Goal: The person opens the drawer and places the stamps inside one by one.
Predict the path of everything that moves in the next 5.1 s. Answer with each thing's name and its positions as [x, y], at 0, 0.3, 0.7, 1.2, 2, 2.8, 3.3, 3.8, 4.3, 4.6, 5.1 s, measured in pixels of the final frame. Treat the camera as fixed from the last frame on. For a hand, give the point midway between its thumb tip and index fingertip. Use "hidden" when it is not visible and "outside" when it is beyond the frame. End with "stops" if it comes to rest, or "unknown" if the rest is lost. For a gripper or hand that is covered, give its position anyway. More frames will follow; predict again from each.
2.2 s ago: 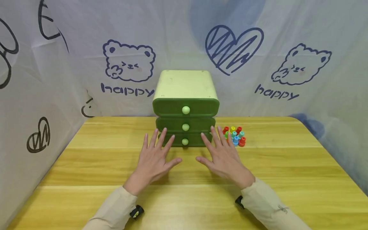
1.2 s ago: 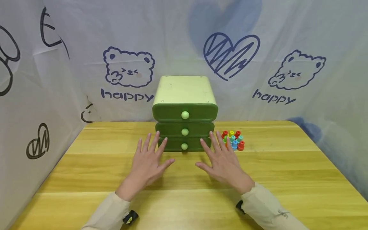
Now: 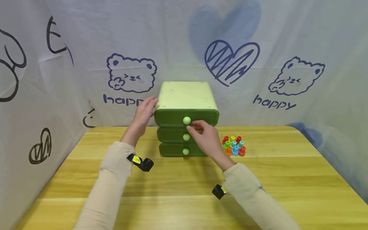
green drawer with round knob: [187, 118] [187, 118] [186, 118] [186, 118] [187, 120] [188, 129] [188, 137] [188, 141] stops
right hand: [188, 124] [184, 124] [183, 124] [183, 123] [183, 127] [185, 138] [187, 146] [187, 150] [193, 150] [215, 139] [237, 128]

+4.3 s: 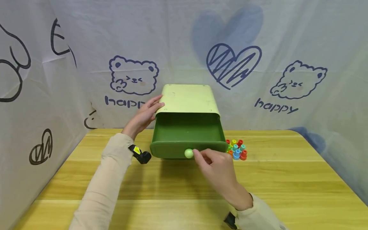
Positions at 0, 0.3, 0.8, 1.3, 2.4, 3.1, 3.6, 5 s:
red stamp: [243, 155] [243, 155] [243, 155] [243, 155] [244, 155] [245, 127] [230, 103] [171, 118]
right hand: [194, 153] [217, 141] [239, 131] [241, 145] [239, 153] [239, 126] [225, 103] [170, 117]

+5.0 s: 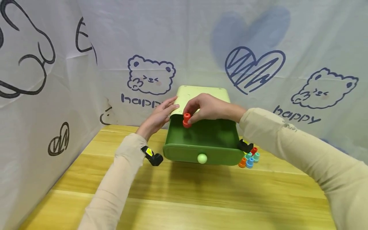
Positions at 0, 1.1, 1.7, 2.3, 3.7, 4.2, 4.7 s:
red stamp: [187, 120] [188, 134] stops
right hand: [185, 119] [186, 132] [189, 129] [211, 124] [249, 152] [246, 158] [247, 159]

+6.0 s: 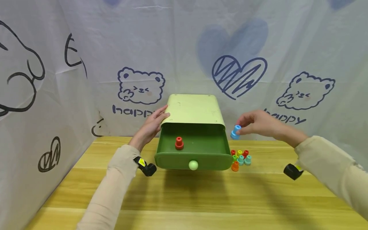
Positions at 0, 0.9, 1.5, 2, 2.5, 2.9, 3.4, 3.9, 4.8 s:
blue stamp: [236, 132] [206, 140] [196, 143] [193, 144] stops
right hand: [231, 131] [203, 138] [194, 141] [191, 141] [202, 135] [221, 131] [233, 148] [235, 156] [230, 165]

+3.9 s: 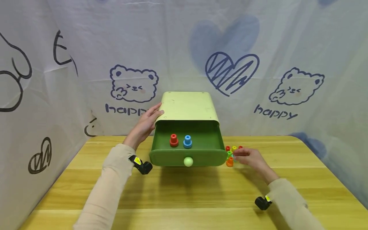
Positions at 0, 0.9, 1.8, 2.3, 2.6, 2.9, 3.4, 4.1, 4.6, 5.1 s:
orange stamp: [229, 162] [231, 165] [232, 156] [235, 144] [235, 136] [232, 129] [223, 126] [208, 137] [199, 142] [197, 141]
right hand: [230, 152] [225, 162] [225, 153] [228, 142] [228, 135] [226, 129] [217, 125] [203, 134] [197, 139] [195, 139]

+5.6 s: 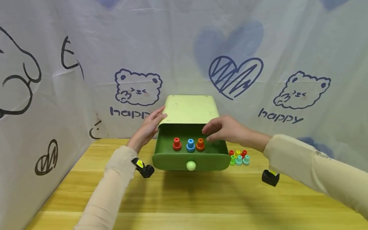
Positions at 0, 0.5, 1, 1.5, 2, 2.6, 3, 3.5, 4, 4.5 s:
green drawer with round knob: [191, 158] [191, 158] [191, 158] [191, 157] [191, 154] [192, 140] [191, 135] [191, 131] stops
right hand: [203, 136] [204, 148] [197, 162] [190, 169] [188, 164] [188, 148] [188, 141] [187, 136] [188, 135] [188, 138]

